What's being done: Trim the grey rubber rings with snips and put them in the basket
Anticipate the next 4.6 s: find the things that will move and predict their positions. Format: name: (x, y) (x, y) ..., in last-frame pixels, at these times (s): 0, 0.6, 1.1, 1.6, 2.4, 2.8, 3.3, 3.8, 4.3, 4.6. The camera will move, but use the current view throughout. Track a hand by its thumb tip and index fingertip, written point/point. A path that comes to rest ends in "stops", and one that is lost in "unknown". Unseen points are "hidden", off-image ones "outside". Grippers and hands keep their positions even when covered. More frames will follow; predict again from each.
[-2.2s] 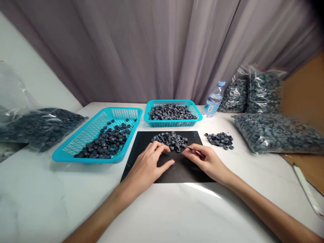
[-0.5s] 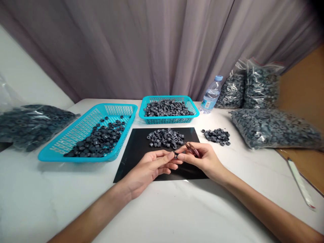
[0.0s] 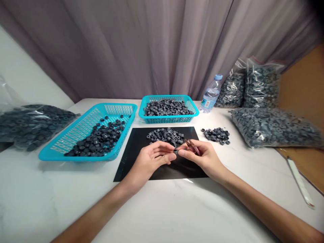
small metal snips: (193, 147) (192, 148) (189, 150) (189, 150) (189, 146) (184, 146) (182, 150) stops
left hand: (178, 156)/(174, 150) (175, 151)/(175, 155) (175, 151)/(174, 162) (174, 150)/(174, 159) (177, 157)/(179, 150) (172, 152)/(173, 148) (173, 153)/(173, 151) stops
right hand: (180, 152)/(179, 154) (180, 152)/(183, 156) (179, 151)/(186, 159) (178, 155)/(180, 157) (187, 150)/(180, 153) (188, 152)/(178, 140) (186, 153)/(176, 144) (186, 152)/(177, 143) (187, 151)/(176, 143) (186, 153)/(176, 141)

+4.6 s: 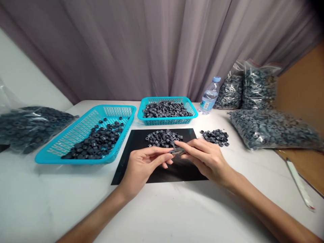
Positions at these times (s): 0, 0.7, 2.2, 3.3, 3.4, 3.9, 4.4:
small metal snips: (180, 151) (180, 151) (189, 143) (184, 145) (183, 146) (183, 145) (186, 142)
left hand: (171, 155)/(172, 153) (173, 157)/(174, 153) (172, 155)/(172, 150) (159, 151)/(165, 143) (161, 149)/(165, 147) (162, 150)/(164, 147) (170, 153)/(164, 145)
right hand: (185, 155)/(176, 143) (186, 154)/(175, 145) (194, 147)/(185, 135) (183, 150)/(180, 143) (182, 151)/(179, 144) (184, 150)/(181, 144) (188, 147)/(183, 140)

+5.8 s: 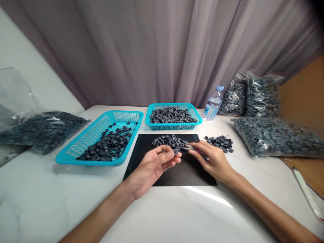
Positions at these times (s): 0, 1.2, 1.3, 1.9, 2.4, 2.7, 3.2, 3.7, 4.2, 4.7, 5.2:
small metal snips: (189, 148) (188, 149) (188, 150) (188, 150) (188, 150) (189, 150) (188, 150) (189, 151) (185, 158) (184, 164) (184, 164)
grey rubber ring: hidden hidden hidden hidden (172, 154) (173, 155) (175, 157) (176, 160) (177, 163) (177, 166) (177, 166)
left hand: (175, 152)/(171, 152) (155, 148)/(153, 141) (154, 150)/(154, 143) (157, 152)/(159, 154) (174, 151)/(172, 154) (171, 153)/(173, 154) (173, 152)/(173, 156) (176, 155)/(174, 158) (179, 157)/(176, 161) (181, 158)/(177, 162) (181, 160)/(177, 163)
right hand: (193, 153)/(189, 146) (192, 155)/(188, 148) (191, 156)/(188, 149) (191, 155)/(188, 150) (190, 155)/(187, 149) (191, 155)/(187, 149) (191, 155)/(188, 150) (191, 156)/(187, 150) (191, 163)/(183, 153) (189, 167)/(180, 157) (191, 166)/(180, 157)

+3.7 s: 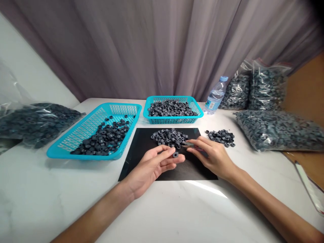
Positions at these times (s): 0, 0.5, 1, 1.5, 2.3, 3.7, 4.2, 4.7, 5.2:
small metal snips: (189, 145) (185, 153) (184, 158) (184, 158) (184, 158) (188, 148) (185, 153) stops
grey rubber ring: (175, 155) (176, 158) (176, 161) (176, 161) (177, 162) (179, 155) stops
left hand: (175, 149)/(172, 152) (178, 151)/(175, 156) (180, 153)/(176, 156) (180, 154)/(176, 158) (181, 154)/(177, 158) (178, 151)/(180, 155) stops
right hand: (191, 150)/(187, 144) (191, 158)/(182, 147) (189, 161)/(180, 152) (190, 160)/(180, 151) (191, 161)/(180, 152) (193, 153)/(185, 142) (191, 157)/(184, 146) (190, 157)/(184, 148) (191, 156)/(182, 149)

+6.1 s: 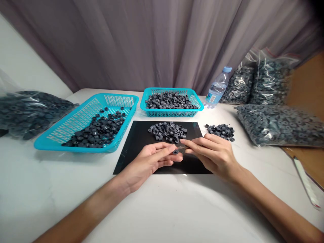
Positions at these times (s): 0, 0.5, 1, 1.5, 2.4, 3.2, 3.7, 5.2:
small metal snips: (184, 146) (189, 138) (188, 139) (194, 149) (193, 148) (196, 145) (196, 141) (187, 147)
grey rubber ring: (176, 153) (177, 150) (178, 154) (180, 153) (179, 152) (179, 147) (182, 149) (178, 148)
left hand: (176, 146)/(178, 150) (177, 147)/(180, 149) (182, 155)/(181, 148) (183, 156)/(184, 147) (181, 156)/(181, 148) (178, 148)/(178, 150) (182, 153)/(180, 148) (180, 156)/(177, 147)
right hand: (189, 150)/(181, 141) (194, 143)/(185, 133) (191, 144)/(182, 140) (183, 156)/(181, 154) (184, 155)/(181, 152) (184, 150)/(183, 152) (187, 146)/(192, 155) (193, 152)/(184, 138)

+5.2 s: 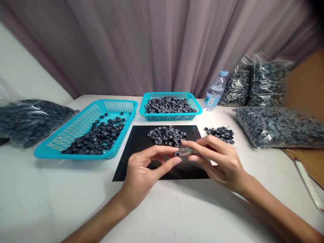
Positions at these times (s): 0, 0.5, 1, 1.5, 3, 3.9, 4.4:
left hand: (179, 161)/(177, 152) (180, 160)/(179, 152) (180, 157)/(180, 152) (178, 155)/(180, 150) (180, 156)/(181, 166) (179, 156)/(181, 157) (178, 154)/(181, 152)

